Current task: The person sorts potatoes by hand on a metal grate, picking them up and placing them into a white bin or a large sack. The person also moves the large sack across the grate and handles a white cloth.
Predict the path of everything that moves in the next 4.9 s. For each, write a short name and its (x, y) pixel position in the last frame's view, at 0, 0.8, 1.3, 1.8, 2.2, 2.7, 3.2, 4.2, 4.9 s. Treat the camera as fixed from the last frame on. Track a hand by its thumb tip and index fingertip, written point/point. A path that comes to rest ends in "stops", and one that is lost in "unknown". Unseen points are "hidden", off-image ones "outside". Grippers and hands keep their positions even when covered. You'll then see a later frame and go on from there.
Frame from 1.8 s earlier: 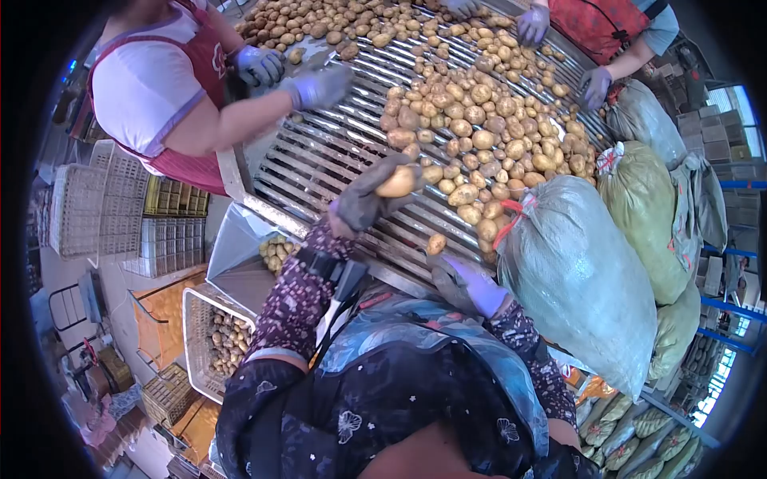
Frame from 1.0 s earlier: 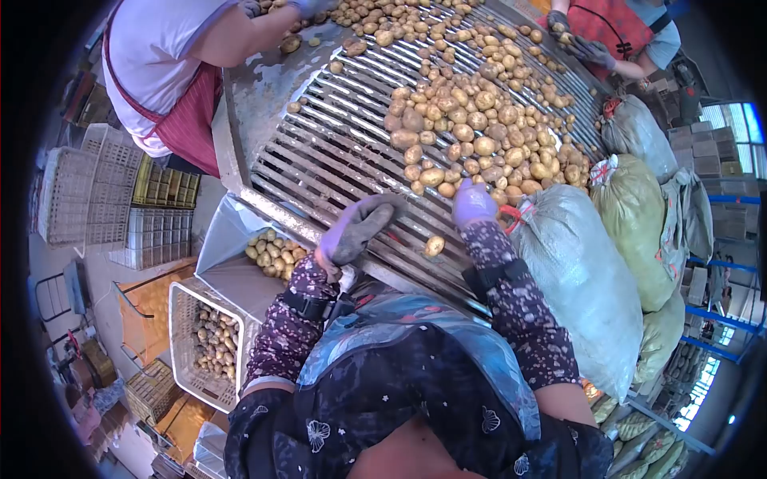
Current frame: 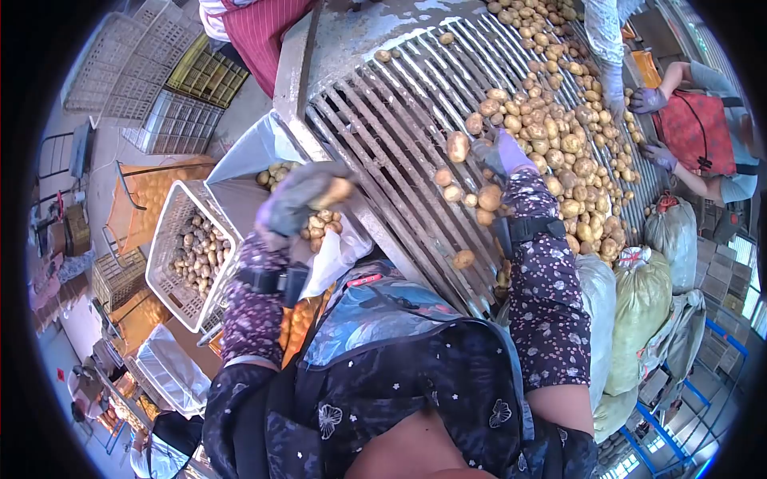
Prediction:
large scarred oval potato: (334, 190) (301, 225) hidden hidden hidden hidden hidden hidden hidden
left hand: (327, 179)/(348, 176) (318, 240)/(317, 204) (211, 205)/(202, 184) (413, 170)/(416, 138) (432, 186)/(440, 177) (395, 189)/(414, 179) (190, 187)/(183, 180) (505, 247)/(516, 214) (505, 226)/(523, 203)
right hand: (475, 146)/(489, 138) (419, 206)/(405, 196) (478, 212)/(501, 192) (478, 182)/(485, 173) (517, 152)/(521, 145) (421, 197)/(419, 177) (423, 232)/(435, 210) (573, 399)/(578, 389) (571, 392)/(578, 391)

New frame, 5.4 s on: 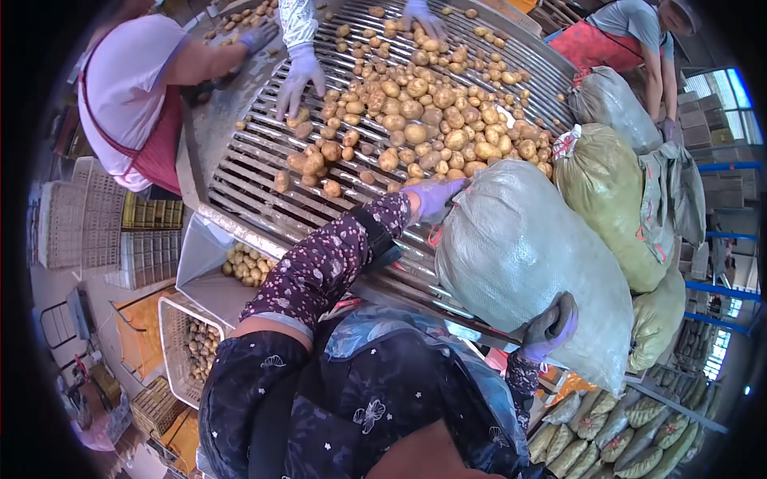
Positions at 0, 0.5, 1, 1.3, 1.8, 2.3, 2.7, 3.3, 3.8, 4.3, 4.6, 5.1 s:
red tie string: (436, 234) (436, 234) (436, 234) (438, 210) (415, 183) (409, 164) (421, 179) (430, 167) (439, 186) (398, 233) hidden hidden
dirty crumpled white cloth: hidden hidden hidden hidden hidden hidden hidden hidden hidden hidden (451, 161) (437, 169)
left hand: (454, 206)/(464, 186) (419, 180)/(424, 167) (450, 204)/(458, 200) (463, 191)/(465, 196) (402, 168)/(412, 179) (388, 133)/(388, 155) (408, 141)/(417, 153) (424, 83)/(428, 84) (460, 215)/(474, 232) (430, 199)/(435, 199) (444, 183)/(430, 158) (430, 175)/(435, 172)
right hand: (557, 307)/(562, 298) (559, 305)/(568, 297) (561, 304)/(572, 297) (561, 305)/(572, 298) (562, 307)/(570, 298) (562, 307)/(567, 299) (562, 308)/(568, 298) (562, 306)/(568, 299) (563, 308)/(568, 299) (568, 307)/(572, 297) (570, 309)/(574, 301) (571, 314)/(578, 305)

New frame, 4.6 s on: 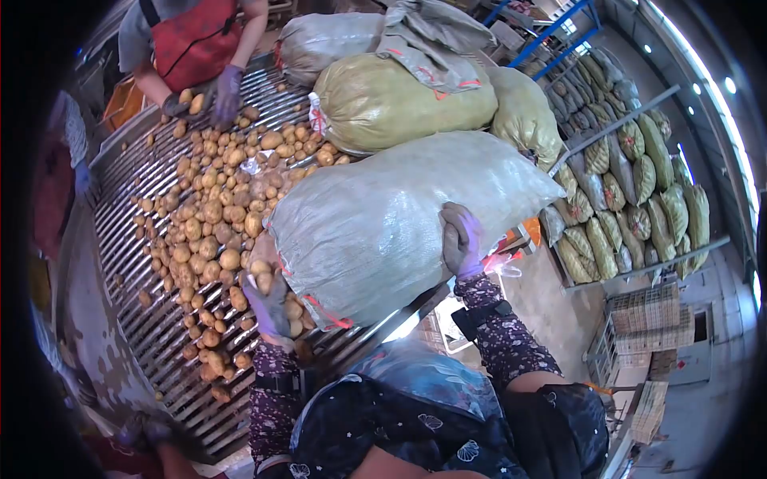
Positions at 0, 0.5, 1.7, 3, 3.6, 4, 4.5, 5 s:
large pale blue-grey woven sack: (401, 222) (403, 214) (398, 209) (398, 209) (398, 209) (381, 205) (386, 214) (393, 209)
dirty crumpled white cloth: (264, 251) (269, 262) (383, 322) (464, 301) stops
left hand: (278, 272)/(252, 266) (266, 278)/(267, 267) (377, 354)/(362, 317) (451, 328)/(441, 314) (300, 370)/(286, 356) (238, 291)/(227, 279) (179, 317)/(162, 307) (219, 271)/(205, 255)
right hand: (450, 223)/(445, 214) (454, 225)/(451, 215) (433, 299)/(416, 265) (447, 324)/(442, 325) (396, 253)/(384, 237) (349, 266)/(342, 244) (363, 255)/(363, 242) (442, 324)/(439, 314)

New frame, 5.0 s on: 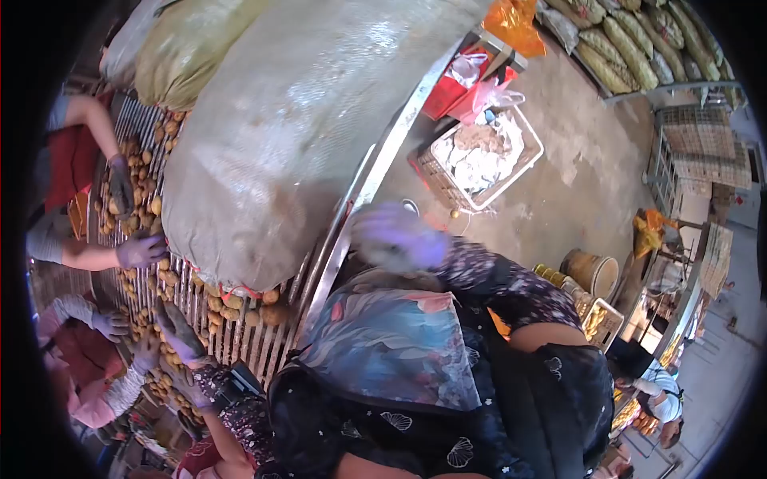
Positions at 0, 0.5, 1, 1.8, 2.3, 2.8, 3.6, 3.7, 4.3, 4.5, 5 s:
large pale blue-grey woven sack: (294, 126) (294, 126) (294, 126) (232, 219) (189, 304) stops
large yellow potato: hidden hidden hidden hidden (219, 290) (204, 324) (225, 366) (229, 362) (247, 364) (241, 372) hidden
pale oval potato: hidden hidden hidden hidden hidden hidden (243, 290) (243, 290) (209, 360) (242, 397) hidden
left hand: (168, 306)/(158, 297) (264, 159)/(242, 123) (297, 229)/(269, 200) (292, 315)/(267, 300) (285, 312)/(280, 296) (198, 374)/(194, 355) (232, 378)/(214, 368) (229, 380)/(220, 362) (244, 383)/(235, 361) (239, 386)/(227, 369) (297, 425)/(294, 422)
right hand: (367, 252)/(355, 242) (514, 266)/(514, 268) (501, 189)/(501, 197) (226, 303)/(229, 291) (199, 271)/(193, 260) (195, 342)/(201, 325) (213, 290)/(216, 290) (200, 285)/(202, 277) (216, 367)/(212, 350) (246, 390)/(222, 387) (233, 290)/(230, 271)

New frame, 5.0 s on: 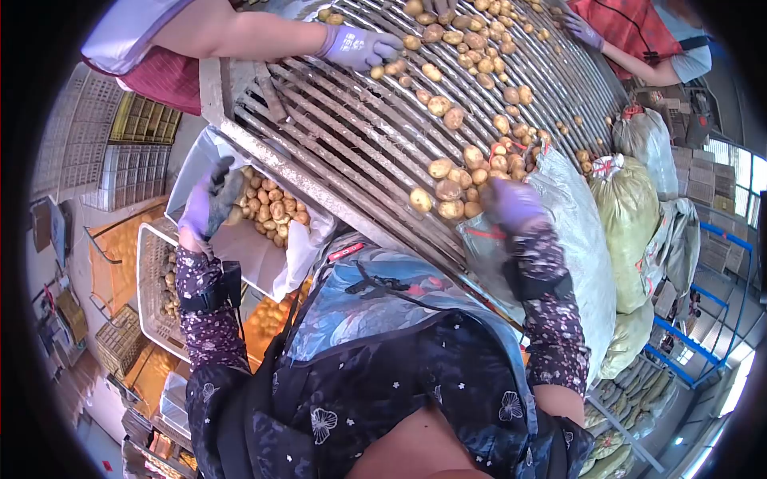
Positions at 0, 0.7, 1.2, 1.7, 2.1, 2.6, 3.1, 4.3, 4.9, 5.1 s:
golden oval potato: (421, 199) (421, 199) (421, 199) (417, 168) (394, 157) (377, 156) (383, 160) (389, 179) (352, 174) (336, 177)
rounded yellow potato: hidden hidden hidden hidden hidden hidden hidden hidden (428, 173) (417, 197)
left hand: (238, 175)/(229, 158) (376, 144)/(376, 115) (398, 199)/(408, 179) (415, 149)/(442, 161) (374, 134)/(410, 140) (361, 142)/(394, 145) (365, 143)/(400, 150) (357, 147)/(392, 147) (338, 151)/(374, 154) (318, 157)/(359, 155)
right hand: (485, 192)/(494, 191) (487, 197)/(484, 188) (492, 156)/(493, 147) (466, 148)/(457, 128) (479, 189)/(482, 184) (479, 190)/(476, 181) (475, 197)/(473, 191) (440, 207)/(443, 206) (436, 203)/(436, 195) (413, 211)/(404, 193)

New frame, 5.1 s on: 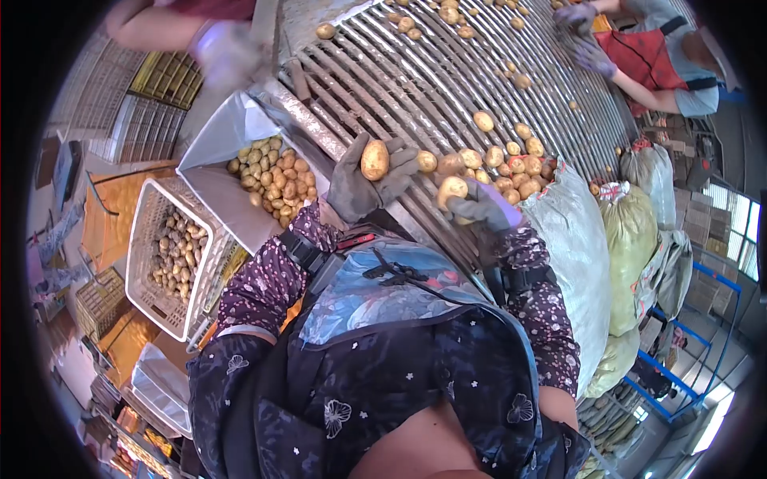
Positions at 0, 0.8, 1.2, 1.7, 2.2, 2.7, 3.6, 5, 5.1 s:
large pale blue-grey woven sack: (573, 257) (573, 257) (573, 257) (573, 257) (573, 257) (573, 257) (590, 309) (556, 137) (525, 137)
golden oval potato: (375, 159) (332, 202) (313, 222) hidden hidden hidden hidden hidden hidden
rounded yellow potato: (452, 192) (379, 168) (312, 192) (276, 209) hidden hidden hidden hidden hidden
left hand: (361, 135)/(402, 142) (362, 155)/(371, 164) (284, 189)/(324, 185) (261, 211)/(270, 190) (213, 176)/(223, 165) (500, 241)/(500, 220) (556, 253)/(546, 255) (475, 21)/outside (453, 80)/(436, 46)
right hand: (449, 204)/(438, 187) (370, 189)/(370, 158) (323, 182)/(319, 179) (283, 230)/(262, 192) (349, 215)/(338, 195) (537, 329)/(537, 312) (592, 390)/(595, 387) (610, 293)/(600, 287) (581, 313)/(574, 308)

